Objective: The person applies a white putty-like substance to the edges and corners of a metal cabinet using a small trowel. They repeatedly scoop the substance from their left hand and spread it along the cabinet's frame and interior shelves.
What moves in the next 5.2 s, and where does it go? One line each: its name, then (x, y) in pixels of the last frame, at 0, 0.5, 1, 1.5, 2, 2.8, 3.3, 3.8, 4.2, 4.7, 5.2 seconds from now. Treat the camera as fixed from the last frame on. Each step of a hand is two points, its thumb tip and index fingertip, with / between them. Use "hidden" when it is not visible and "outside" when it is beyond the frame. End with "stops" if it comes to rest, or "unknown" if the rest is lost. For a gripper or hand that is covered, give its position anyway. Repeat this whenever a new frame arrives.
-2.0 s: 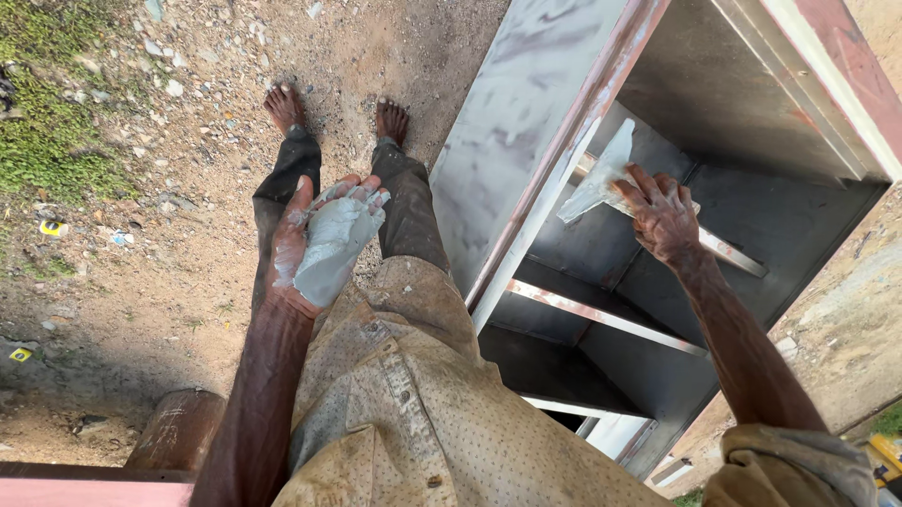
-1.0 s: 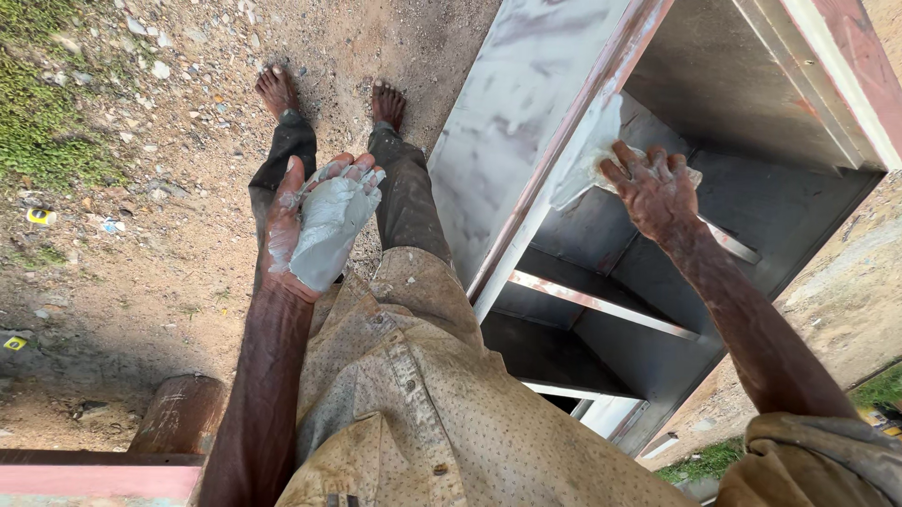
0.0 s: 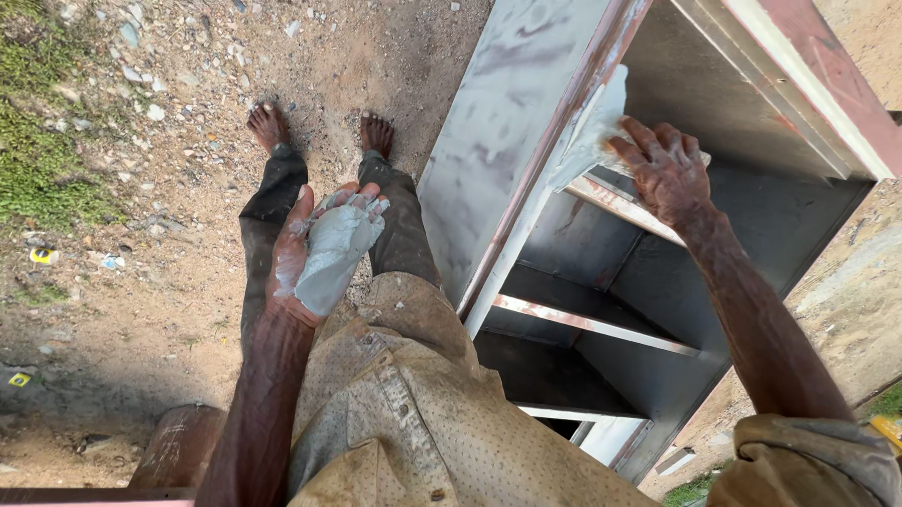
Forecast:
flat T-shaped putty scraper: (598, 135) (584, 130) (631, 166) (560, 239) (392, 246) (573, 228) (561, 196) (556, 193) (615, 230) (496, 287) (391, 260)
lump of pale grey putty: (335, 253) (301, 254) (331, 249) (383, 245) (293, 204) (279, 249) (264, 250) (260, 252) (279, 256) (313, 270) (119, 268)
left hand: (299, 188)/(352, 187) (253, 194)/(310, 187) (291, 197)/(341, 188) (318, 168)/(418, 159) (146, 169)/(271, 90) (209, 171)/(325, 185) (199, 200)/(290, 188) (197, 202)/(283, 189) (225, 208)/(302, 193) (237, 181)/(361, 188) outside/(153, 99)
right hand: (637, 171)/(617, 145) (624, 152)/(595, 131) (666, 180)/(637, 159) (577, 309)/(555, 231) (399, 316)/(391, 255) (589, 289)/(586, 234) (600, 230)/(573, 204) (593, 225)/(569, 201) (648, 255)/(622, 240) (496, 358)/(479, 275) (385, 325)/(395, 254)

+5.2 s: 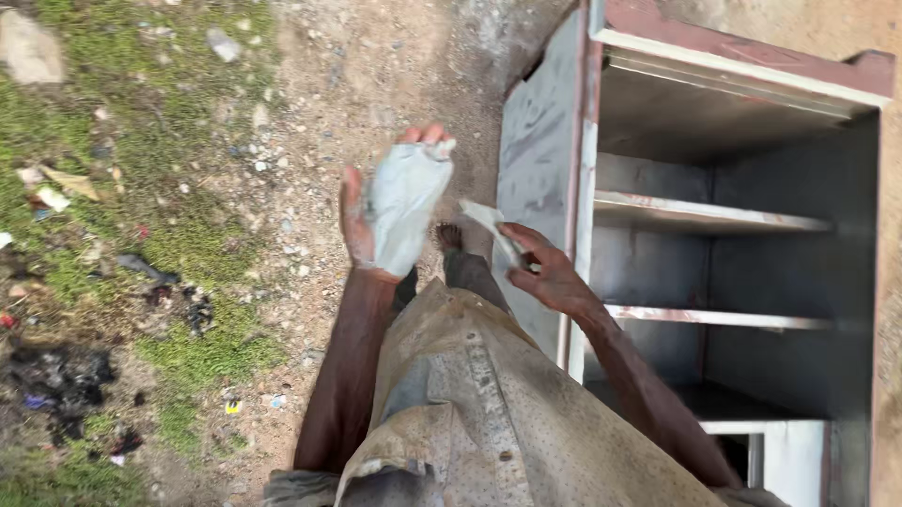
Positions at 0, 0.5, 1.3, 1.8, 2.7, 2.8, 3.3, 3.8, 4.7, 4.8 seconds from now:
flat T-shaped putty scraper: (496, 230) (480, 236) (448, 271) (477, 281) (535, 113) (569, 89) (571, 98) (499, 122) (613, 127) (611, 130)
lump of pale grey putty: (406, 201) (441, 191) (417, 246) (451, 251) (462, 68) (482, 48) (474, 81) (482, 114) (443, 158) (446, 165)
left hand: (339, 169)/(414, 135) (415, 145)/(472, 132) (387, 154)/(490, 178) (337, 98)/(445, 133) (395, 27)/outside outside (456, 15)/(473, 53) (486, 47)/(473, 85) (416, 125)/(435, 134) (419, 130)/(440, 139)
right hand: (505, 275)/(497, 225) (506, 245)/(467, 212) (506, 258)/(438, 268) (526, 268)/(465, 269) (548, 165)/(540, 108) (577, 115)/(569, 69) (597, 116)/(558, 109) (539, 155)/(515, 134) (653, 141)/(625, 125) (649, 142)/(623, 128)

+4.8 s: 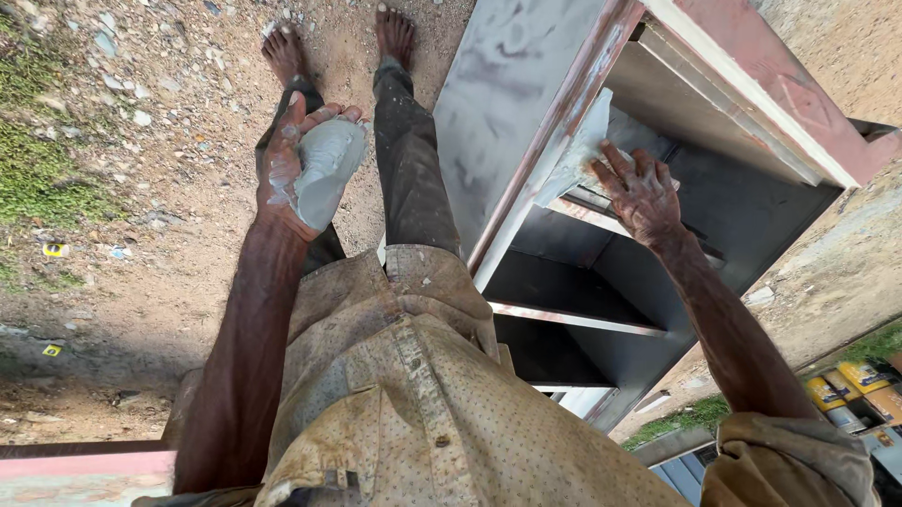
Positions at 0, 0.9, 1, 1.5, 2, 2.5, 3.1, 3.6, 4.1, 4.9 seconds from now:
flat T-shaped putty scraper: (582, 154) (575, 145) (572, 146) (568, 145) (611, 127) (612, 140) (594, 102) (631, 144) (624, 87) (609, 96)
lump of pale grey putty: (327, 169) (342, 171) (333, 175) (323, 170) (338, 162) (355, 166) (335, 158) (346, 154) (357, 144) (394, 146)
left hand: (287, 103)/(332, 109) (301, 110)/(348, 114) (289, 124)/(335, 117) (278, 109)/(324, 112) (295, 96)/(340, 102) (312, 102)/(357, 104) (290, 100)/(338, 100) (298, 89)/(347, 89) (315, 79)/(360, 81) (363, 84)/(400, 87)
right hand: (612, 192)/(594, 163) (607, 181)/(586, 153) (607, 183)/(585, 155) (600, 182)/(576, 153) (643, 184)/(629, 139) (644, 168)/(624, 134) (624, 143)/(603, 112) (662, 169)/(639, 148) (654, 135)/(644, 89) (641, 141)/(629, 104)

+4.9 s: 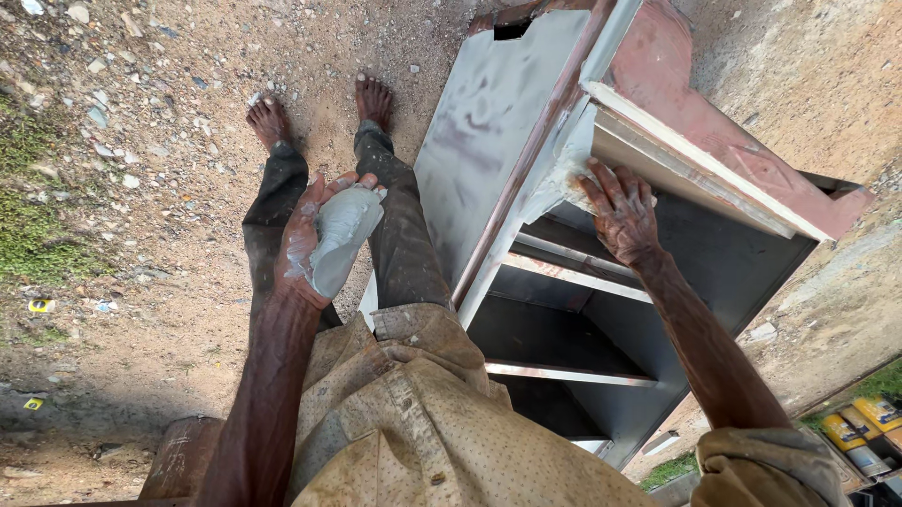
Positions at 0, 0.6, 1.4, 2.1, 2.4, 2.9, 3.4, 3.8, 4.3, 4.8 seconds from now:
flat T-shaped putty scraper: (567, 172) (566, 161) (560, 157) (564, 153) (564, 151) (605, 182) (563, 154) (562, 153) (634, 171) (473, 349)
lump of pale grey putty: (342, 235) (339, 235) (328, 234) (308, 230) (293, 227) (303, 221) (283, 227) (285, 223) (331, 219) (312, 261)
left hand: (310, 180)/(350, 180) (303, 181)/(344, 180) (288, 179)/(335, 177) (264, 177)/(312, 170) (247, 177)/(295, 170) (256, 167)/(306, 160) (233, 176)/(285, 168) (233, 173)/(283, 167) (291, 176)/(336, 154) (194, 176)/(351, 147)
right hand: (601, 213)/(584, 181) (597, 204)/(582, 169) (593, 191)/(578, 165) (604, 190)/(582, 157) (612, 180)/(581, 151) (640, 213)/(620, 180) (606, 182)/(581, 158) (605, 179)/(579, 154) (648, 234)/(645, 183) (433, 413)/(435, 340)

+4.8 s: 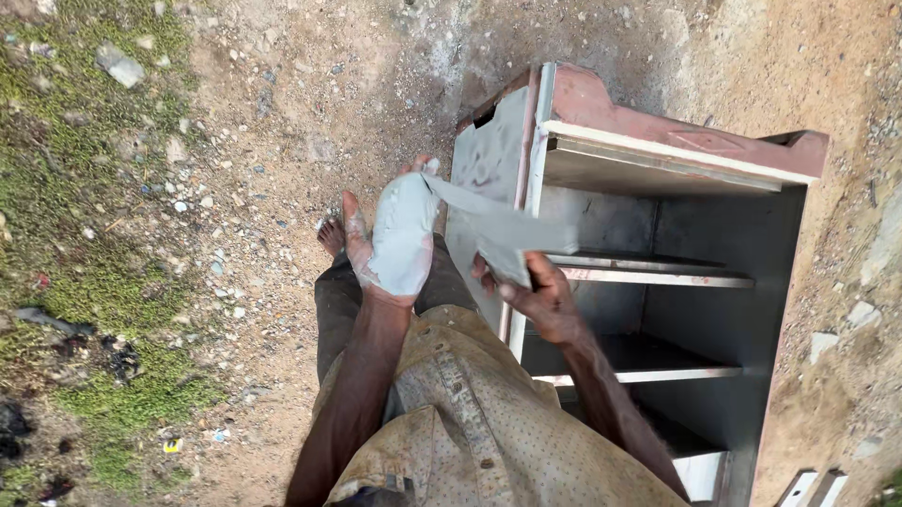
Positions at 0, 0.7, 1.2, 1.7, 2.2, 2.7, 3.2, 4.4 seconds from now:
flat T-shaped putty scraper: (503, 235) (523, 210) (608, 251) (494, 135) (534, 98) (535, 117) (512, 276) (499, 496)
lump of pale grey putty: (403, 232) (399, 207) outside outside outside outside outside (552, 338)
left hand: (341, 197)/(410, 163) (333, 127)/(453, 123) outside outside outside outside outside/(574, 33) (600, 338)/(564, 366)
right hand: (494, 283)/(481, 239) (533, 269)/(498, 219) (570, 255)/(593, 255) (474, 108)/(498, 145) (522, 54)/(533, 102) (530, 83)/(535, 121) (496, 244)/(512, 280) (489, 477)/(495, 485)

